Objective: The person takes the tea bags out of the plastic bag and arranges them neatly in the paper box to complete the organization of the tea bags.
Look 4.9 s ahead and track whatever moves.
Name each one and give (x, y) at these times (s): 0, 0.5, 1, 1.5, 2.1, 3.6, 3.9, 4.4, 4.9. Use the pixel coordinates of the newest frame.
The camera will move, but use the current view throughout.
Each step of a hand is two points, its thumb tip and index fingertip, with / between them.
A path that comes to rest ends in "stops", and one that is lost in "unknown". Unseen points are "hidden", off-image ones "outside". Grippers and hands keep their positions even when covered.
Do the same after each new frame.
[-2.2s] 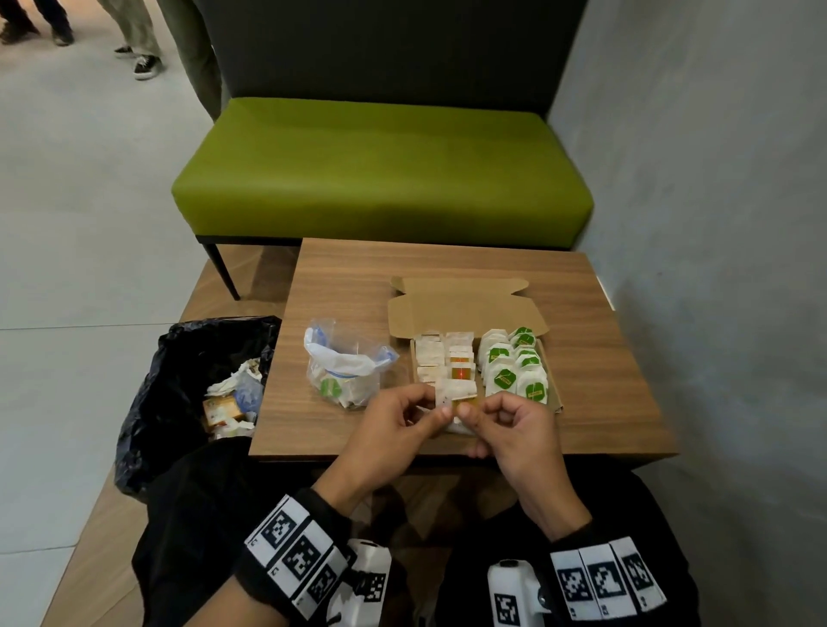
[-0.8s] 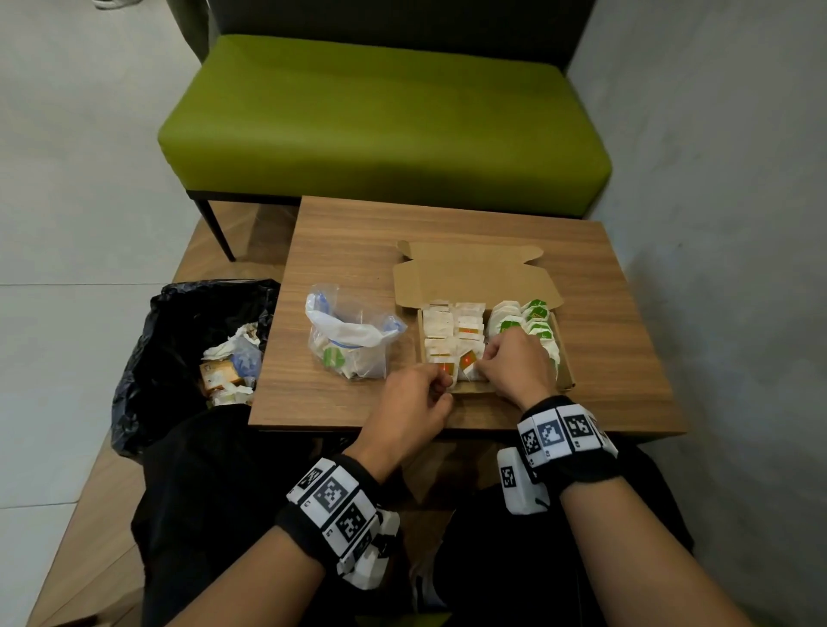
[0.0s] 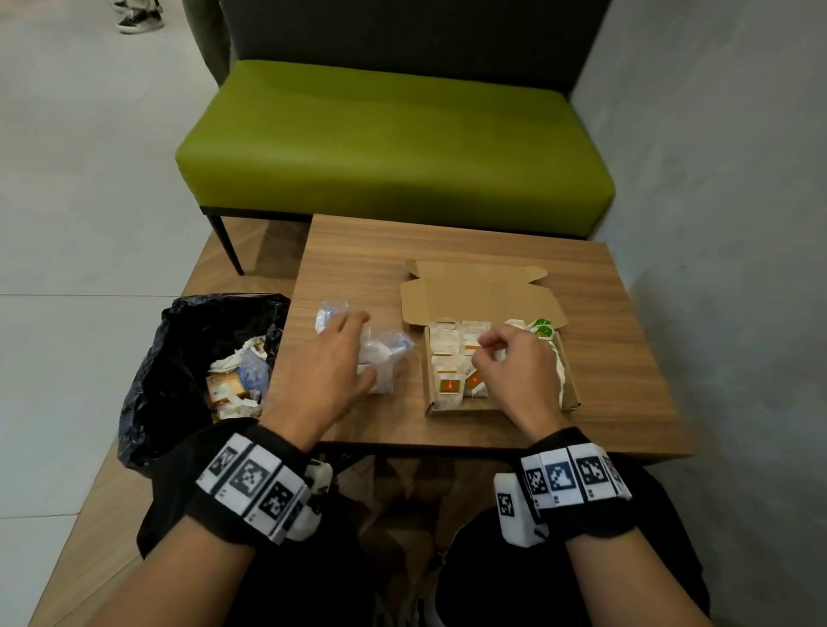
clear plastic zip bag: (372, 352) (380, 374) (384, 384) (386, 383) (368, 377) (384, 385) (376, 376) (375, 383) (380, 384)
tea bag with orange tag: hidden (385, 381) (385, 381) (387, 383) (488, 387) hidden (477, 387) hidden hidden
tea bag with orange tag: hidden hidden hidden hidden (356, 378) hidden (447, 336) (486, 376) (489, 391)
left hand: (374, 364)/(370, 318) (354, 421)/(363, 412) (375, 398)/(379, 356) (396, 409)/(387, 339) (373, 397)/(351, 336) (401, 417)/(382, 338) (386, 397)/(359, 328) (384, 405)/(360, 335) (387, 407)/(367, 334)
right hand: (477, 350)/(476, 341) (396, 371)/(391, 347) (402, 376)/(385, 348) (396, 374)/(399, 369) (490, 384)/(486, 373) (396, 382)/(400, 380) (451, 340)/(464, 338) (491, 377)/(486, 366) (495, 385)/(481, 379)

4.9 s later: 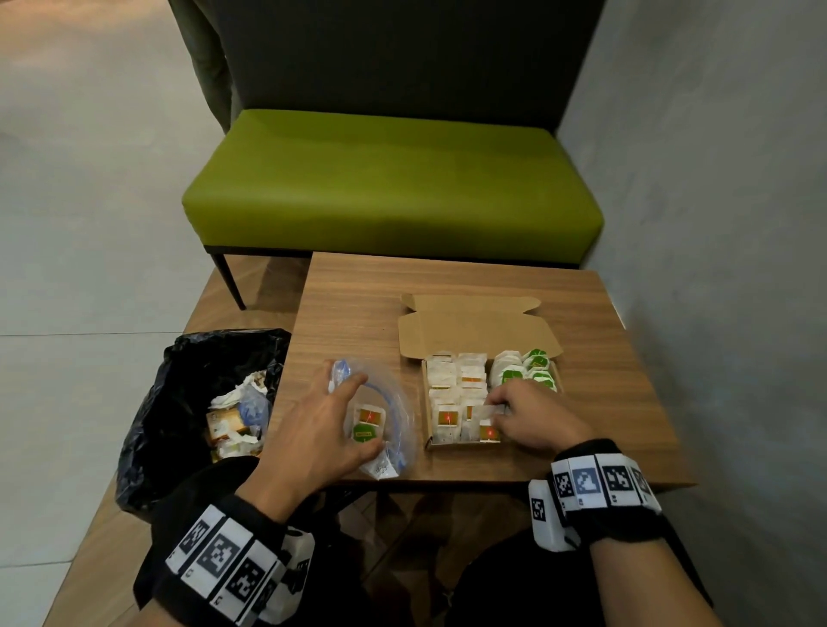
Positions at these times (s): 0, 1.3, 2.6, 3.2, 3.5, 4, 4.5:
tea bag with orange tag: (370, 416) (370, 416) (489, 416) (480, 423) stops
tea bag with green tag: (366, 433) (366, 433) (366, 433) (366, 433) (366, 433) (383, 427) hidden
left hand: (386, 443)/(365, 371) (399, 456)/(383, 375) (380, 429)/(350, 369) (383, 441)/(354, 369) (409, 464)/(390, 378) (412, 483)/(402, 378) (401, 473)/(393, 369)
right hand: (492, 417)/(479, 412) (427, 395)/(429, 391) (490, 414)/(484, 402) (490, 399)/(489, 379) (411, 415)/(411, 405) (376, 447)/(399, 437) (395, 416)/(396, 425)

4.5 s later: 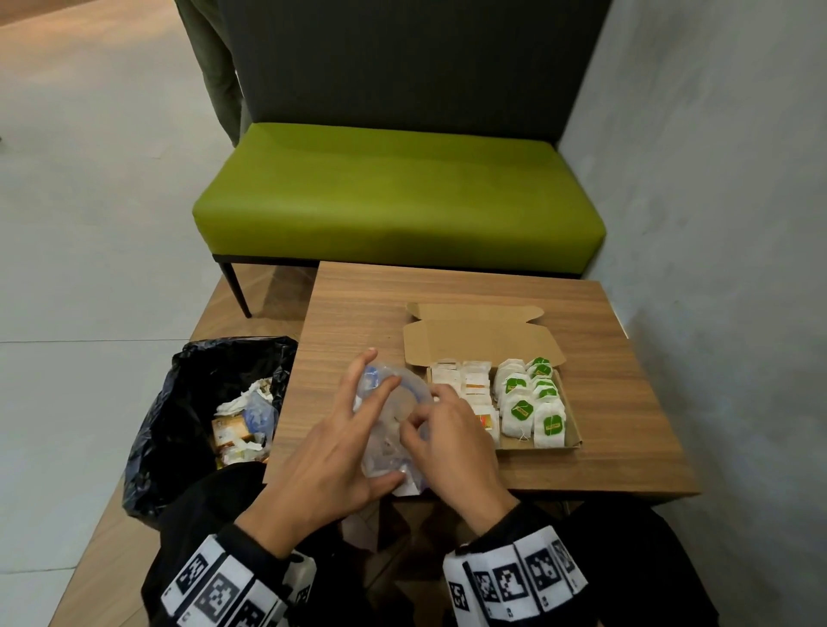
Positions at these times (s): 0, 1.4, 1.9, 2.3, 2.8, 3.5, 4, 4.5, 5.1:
clear plastic zip bag: (392, 427) (364, 318) stops
tea bag with green tag: hidden (445, 380) (419, 376) (396, 386) (421, 444) (463, 510) (471, 507) (508, 463) (545, 429)
left hand: (408, 478)/(400, 375) (439, 383)/(435, 384) (406, 375)/(407, 381) (396, 373)/(387, 383) (414, 410)/(415, 413) (460, 461)/(454, 469) (459, 468)/(467, 470) (489, 456)/(491, 447) (476, 466)/(473, 432)
right hand: (401, 421)/(402, 431) (449, 403)/(446, 369) (389, 459)/(385, 462) (427, 496)/(415, 460) (455, 469)/(449, 465) (463, 461)/(461, 457) (477, 462)/(466, 461) (501, 454)/(500, 451) (526, 416)/(522, 409)

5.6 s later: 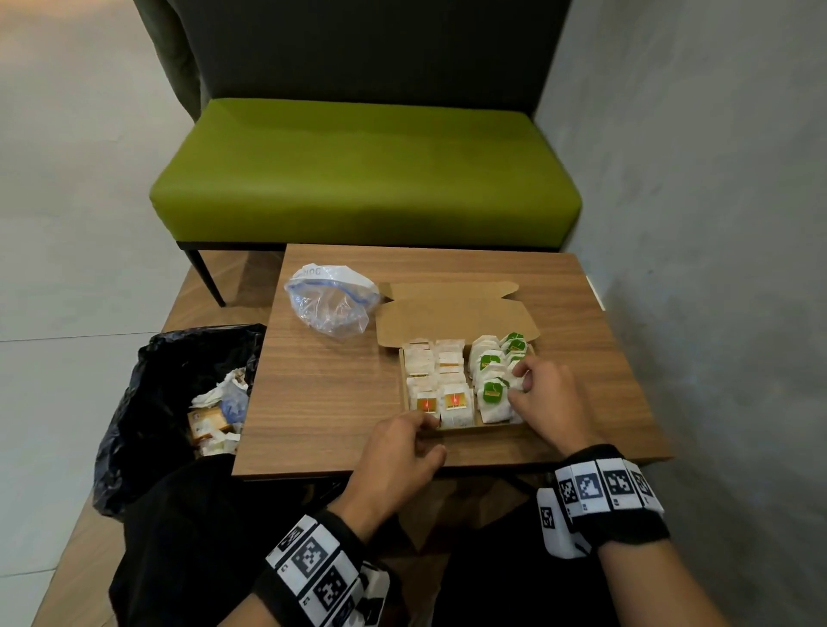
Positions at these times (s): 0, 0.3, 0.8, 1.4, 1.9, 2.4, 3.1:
clear plastic zip bag: (332, 300) (332, 300) (332, 300) (342, 298) (371, 366) (418, 435) (291, 447)
left hand: (446, 440)/(443, 412) (435, 425)/(436, 407) (397, 377)/(393, 396) (355, 324)/(329, 266) (346, 371)/(367, 354) (423, 478)/(340, 342) (294, 466)/(320, 462)
right hand: (511, 391)/(513, 373) (543, 387)/(546, 384) (536, 383)/(536, 379) (528, 376)/(535, 374) (380, 419)/(378, 343) (428, 410)/(419, 394) (387, 437)/(410, 424)

